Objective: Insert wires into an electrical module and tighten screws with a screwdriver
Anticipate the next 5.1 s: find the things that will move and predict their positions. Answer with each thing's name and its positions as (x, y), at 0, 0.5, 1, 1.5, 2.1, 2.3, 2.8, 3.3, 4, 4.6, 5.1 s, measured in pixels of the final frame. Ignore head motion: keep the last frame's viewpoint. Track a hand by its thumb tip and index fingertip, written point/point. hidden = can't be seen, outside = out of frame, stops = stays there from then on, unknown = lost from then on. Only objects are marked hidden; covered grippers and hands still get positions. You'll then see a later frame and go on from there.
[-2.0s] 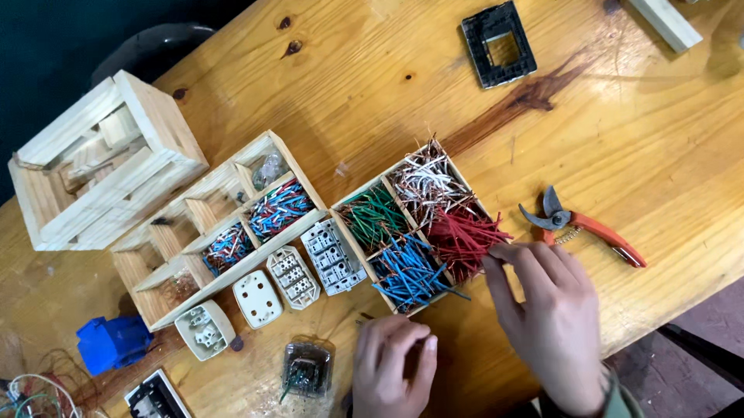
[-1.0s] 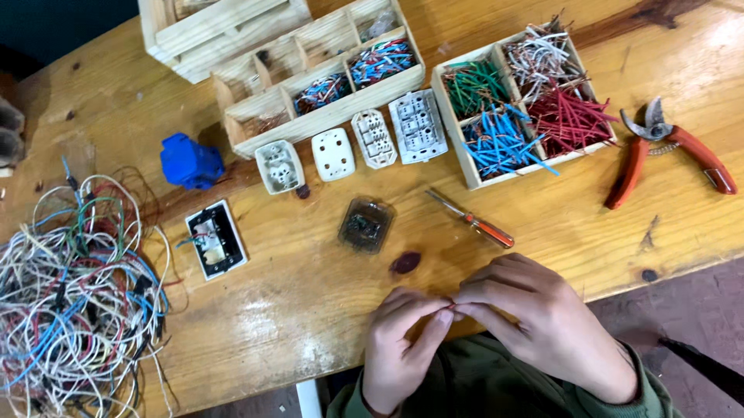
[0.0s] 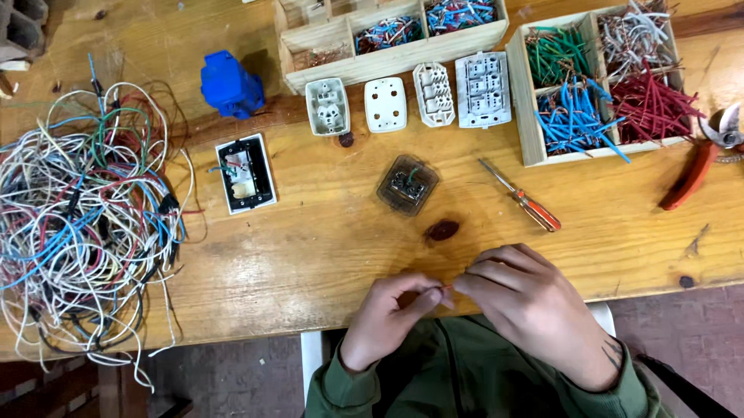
dark translucent electrical module: (408, 185) (408, 185) (408, 185) (408, 185) (408, 185) (408, 185) (408, 185) (409, 187) (413, 213) stops
short red wire: (448, 287) (452, 283) (465, 280) (463, 276) (441, 259) (484, 284) (508, 230) (458, 180) (461, 186) (460, 190) (456, 198)
left hand: (441, 292)/(453, 303) (446, 289)/(440, 285) (461, 287)/(460, 282) (454, 280)/(453, 277) (441, 268)/(445, 264) (439, 253)/(452, 250) (408, 244)/(388, 212) (422, 207)/(390, 170) (410, 229)/(405, 197) (426, 233)/(410, 193) (430, 231)/(414, 193)
right hand: (464, 290)/(456, 285) (473, 280)/(464, 276) (485, 280)/(478, 278) (471, 272)/(472, 270) (441, 286)/(439, 279) (471, 279)/(469, 278) (504, 237)/(510, 233) (460, 183)/(461, 180) (455, 199)/(457, 196) (455, 197)/(459, 195) (450, 204)/(458, 200)

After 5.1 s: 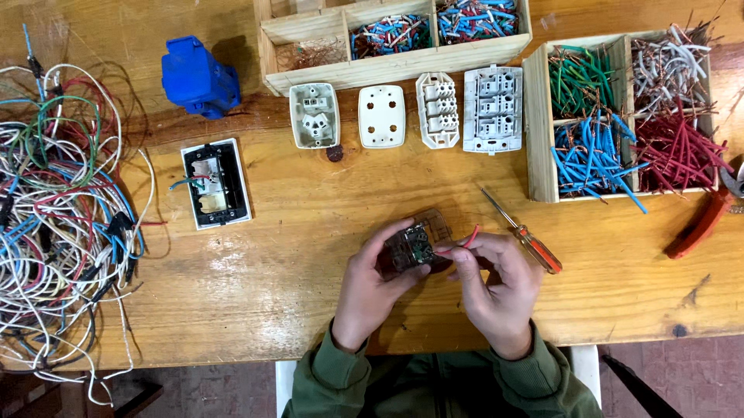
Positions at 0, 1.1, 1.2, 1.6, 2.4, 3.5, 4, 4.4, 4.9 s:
short red wire: (463, 243) (461, 233) (461, 231) (458, 232) (445, 236) (460, 241) (454, 243) (450, 238) (413, 234)
left hand: (429, 269)/(413, 222) (430, 263)/(411, 215) (429, 262)/(410, 215) (429, 261)/(410, 213) (428, 263)/(411, 215) (426, 260)/(406, 210) (426, 260)/(406, 210) (428, 261)/(407, 210) (414, 270)/(403, 227)
right hand: (456, 250)/(465, 245) (453, 240)/(458, 242) (454, 237)/(457, 241) (454, 235)/(455, 241) (457, 239)/(455, 239) (443, 237)/(439, 239) (439, 238)/(433, 239) (435, 237)/(431, 239) (508, 246)/(519, 239)

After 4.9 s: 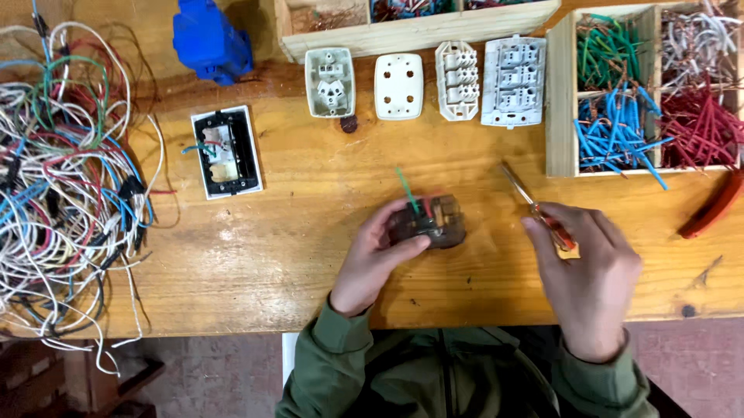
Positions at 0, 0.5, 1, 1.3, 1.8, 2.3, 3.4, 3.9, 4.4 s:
short red wire: (427, 208) (404, 195) (402, 205) (407, 208) (401, 212) (408, 203) (404, 200) stops
orange-handled screwdriver: (541, 214) (513, 269) (487, 263) (482, 260) (472, 258) (467, 252) (465, 254) (476, 260) (480, 259)
left hand: (427, 243)/(417, 201) (420, 235)/(416, 199) (420, 238)/(417, 199) (423, 237)/(421, 199) (423, 243)/(418, 199) (424, 238)/(420, 200) (420, 232)/(419, 195) stops
right hand: (525, 220)/(536, 212) (526, 289)/(536, 257) (495, 282)/(510, 257) (485, 284)/(499, 257) (480, 277)/(491, 254) (493, 297)/(474, 271) (483, 289)/(495, 249) (476, 279)/(507, 304) (520, 301)/(507, 270)

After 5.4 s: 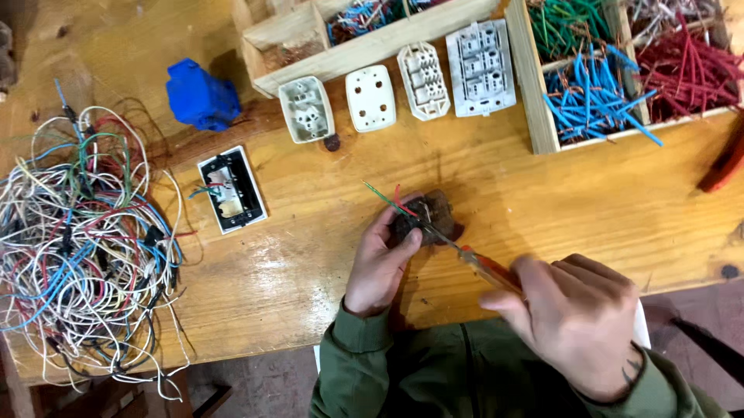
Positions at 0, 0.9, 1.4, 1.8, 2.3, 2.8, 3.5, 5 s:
short red wire: (401, 203) (390, 199) (389, 198) (388, 201) (390, 205) (399, 209) (402, 204) (417, 208)
orange-handled screwdriver: (470, 255) (454, 252) (465, 252) (471, 258) (455, 239) (451, 233) (463, 229) (484, 246)
left hand: (420, 233)/(417, 198) (414, 228)/(415, 196) (415, 227)/(413, 194) (417, 229)/(412, 194) (420, 230)/(413, 195) (427, 230)/(416, 194) (430, 226)/(405, 189) (440, 231)/(423, 197)
right hand: (473, 293)/(540, 311) (480, 298)/(463, 263) (470, 283)/(487, 251) (466, 286)/(513, 300) (512, 272)/(467, 235) (471, 266)/(457, 231) (491, 263)/(476, 230) (481, 243)/(477, 243)

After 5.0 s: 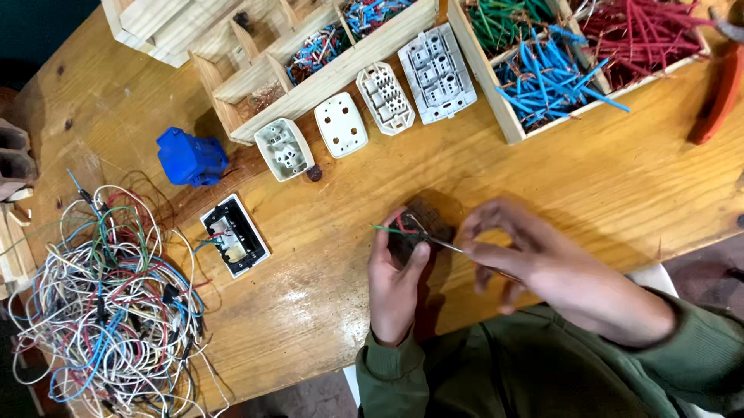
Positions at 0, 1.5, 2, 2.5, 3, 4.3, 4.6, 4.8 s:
dark translucent electrical module: (418, 230) (403, 229) (404, 234) (425, 227) (406, 215) (395, 208) stops
short red wire: (401, 225) (381, 233) (397, 239) (437, 233) hidden (380, 221) stops
orange-handled screwdriver: (465, 253) (446, 251) (454, 250) (534, 188) (521, 192) stops
short blue wire: hidden hidden hidden hidden hidden hidden (562, 15) (578, 14)
left hand: (426, 244)/(406, 213) (409, 243)/(385, 211) (415, 248)/(392, 214) (435, 248)/(391, 201) (408, 232)/(378, 193) (536, 193)/(532, 175) (530, 182)/(525, 165) (533, 182)/(527, 167)
right hand: (462, 250)/(461, 251) (467, 274)/(460, 250) (461, 256)/(445, 253) (537, 201)/(541, 192) (443, 240)/(433, 215) (516, 74)/(550, 77) (563, 31)/(564, 40) (600, 19)/(600, 23)

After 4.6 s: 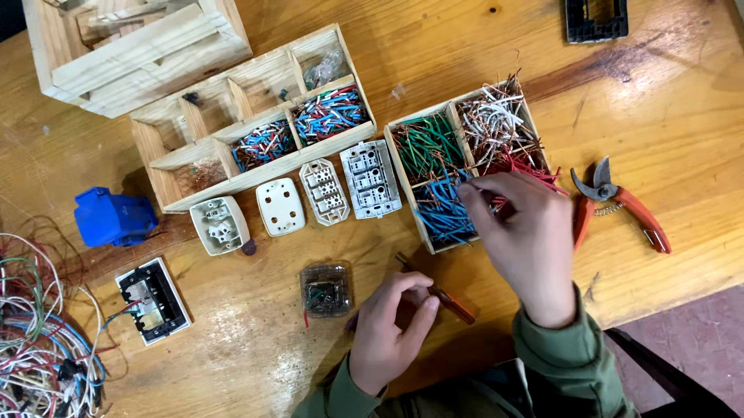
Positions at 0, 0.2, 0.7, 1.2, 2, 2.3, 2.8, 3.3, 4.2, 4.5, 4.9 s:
short blue wire: (464, 178) (473, 185) (444, 312) (394, 367) (374, 375) (376, 373) (367, 376) (373, 371) (349, 293) (342, 295) (340, 294)
left hand: (433, 300)/(431, 283) (434, 305)/(432, 286) (447, 347)/(439, 306) (388, 381)/(388, 377) (358, 397)/(356, 393) (356, 394)/(349, 397) (348, 395)/(344, 394) (357, 392)/(344, 383) (342, 314)/(293, 276) (335, 306)/(308, 267) (321, 300)/(306, 270)
right hand: (464, 191)/(465, 194) (487, 195)/(487, 194) (454, 296)/(444, 298) (400, 365)/(393, 357) (369, 386)/(361, 357) (370, 376)/(374, 377) (366, 383)/(360, 375) (370, 368)/(377, 366) (346, 300)/(345, 293) (338, 297)/(335, 289) (338, 293)/(336, 292)

